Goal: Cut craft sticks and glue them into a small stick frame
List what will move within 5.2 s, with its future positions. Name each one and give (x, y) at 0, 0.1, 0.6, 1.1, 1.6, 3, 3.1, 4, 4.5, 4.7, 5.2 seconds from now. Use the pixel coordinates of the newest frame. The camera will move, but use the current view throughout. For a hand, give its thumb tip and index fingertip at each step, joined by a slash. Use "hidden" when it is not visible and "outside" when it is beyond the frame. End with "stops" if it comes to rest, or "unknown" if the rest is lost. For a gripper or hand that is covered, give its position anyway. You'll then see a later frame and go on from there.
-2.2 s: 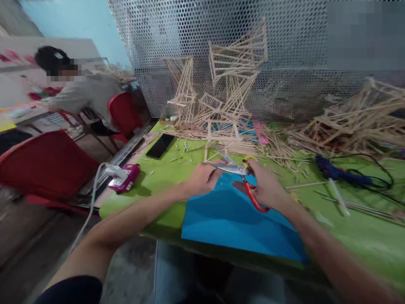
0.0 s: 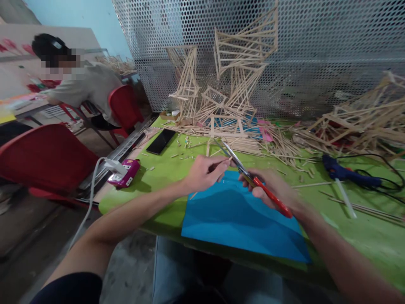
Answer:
red and yellow handled scissors: (253, 178) (254, 179) (252, 179) (252, 179) (256, 175) (286, 168) (285, 169) (305, 177) stops
thin wooden craft stick: (224, 162) (226, 164) (227, 169) (224, 166) (228, 169) (222, 167) (224, 167) (247, 158) (250, 157) (254, 155) (243, 161)
small wooden stick frame: (225, 135) (225, 135) (225, 135) (225, 135) (225, 135) (225, 135) (225, 135) (225, 135) (229, 144) (234, 147) (237, 154)
left hand: (230, 164)/(235, 167) (231, 165)/(234, 169) (229, 170)/(234, 167) (226, 168)/(230, 168) (232, 171)/(230, 178) (221, 148)/(224, 151) (223, 150)/(224, 151) (208, 142)/(209, 136) (211, 144)/(212, 142) (219, 151)/(219, 150) (218, 170)/(224, 163)
right hand: (244, 190)/(243, 185) (247, 189)/(243, 182) (241, 186)/(244, 187) (242, 180)/(256, 187) (244, 177)/(270, 182) (282, 170)/(296, 171) (285, 162)/(293, 163) (244, 163)/(247, 158) (248, 159)/(250, 155) (254, 156)/(257, 152) (246, 159)/(242, 160)

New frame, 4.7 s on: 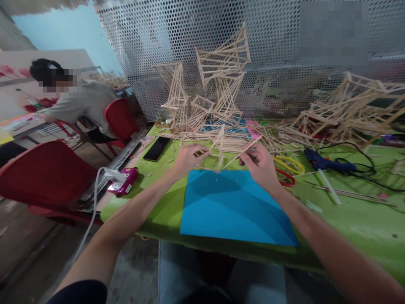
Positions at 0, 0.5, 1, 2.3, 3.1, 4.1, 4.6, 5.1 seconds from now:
thin wooden craft stick: (241, 153) (232, 159) (225, 161) (226, 160) stops
small wooden stick frame: (221, 148) (224, 154) (227, 158) stops
left hand: (210, 153)/(210, 152) (211, 171)/(216, 163) (209, 172)/(213, 172) (210, 172)/(214, 171) (216, 173)/(216, 173) stops
right hand: (241, 154)/(243, 150) (234, 157)/(232, 159) (231, 160)/(230, 162) (230, 160)/(228, 161) (230, 160)/(230, 162) (240, 148)/(236, 150) stops

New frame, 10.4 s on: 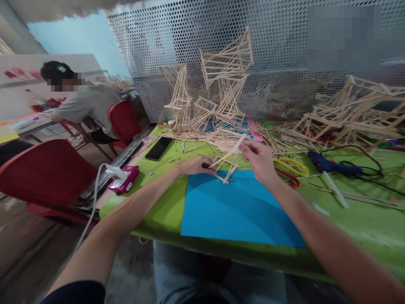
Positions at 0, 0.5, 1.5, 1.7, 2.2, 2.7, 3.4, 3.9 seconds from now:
small wooden stick frame: (227, 156) (227, 156) (226, 156) (226, 156) (226, 156) (230, 155) (244, 128) (229, 132)
left hand: (216, 175)/(216, 174) (216, 176)/(216, 174) (215, 176)/(215, 174) (215, 176)/(215, 174) (215, 176)/(215, 174) (211, 165)/(213, 161) (214, 171)/(217, 172) (225, 166)/(228, 158)
right hand: (239, 144)/(237, 146) (244, 146)/(240, 138) (243, 147)/(236, 143) (243, 146)/(236, 143) (244, 145)/(235, 142) (252, 139)/(245, 136) (269, 128)/(267, 128) (244, 140)/(244, 145)

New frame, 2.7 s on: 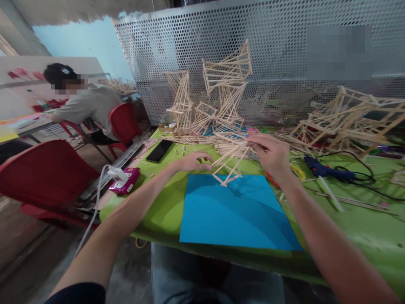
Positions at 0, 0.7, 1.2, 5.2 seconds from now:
small wooden stick frame: (230, 159) (243, 133) (229, 136) (219, 149)
left hand: (211, 168)/(213, 164) (214, 174)/(216, 175) (225, 169)/(228, 162) (212, 163)/(212, 164)
right hand: (251, 143)/(244, 140) (267, 133)/(265, 133) (243, 145)/(243, 149) unknown

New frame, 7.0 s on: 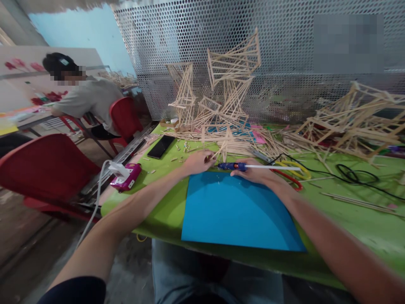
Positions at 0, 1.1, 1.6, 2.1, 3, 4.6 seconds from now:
blue hot glue gun: (235, 166) (235, 167) (236, 166) (268, 155) hidden hidden
left hand: (216, 160)/(214, 161) (217, 160)/(215, 161) (216, 161)/(208, 165) (216, 162)/(209, 166) (207, 155)/(202, 157) (221, 161)/(221, 160)
right hand: (229, 173)/(237, 173) (229, 173)/(237, 173) (232, 172)/(239, 172) (258, 160)/(263, 161) unknown

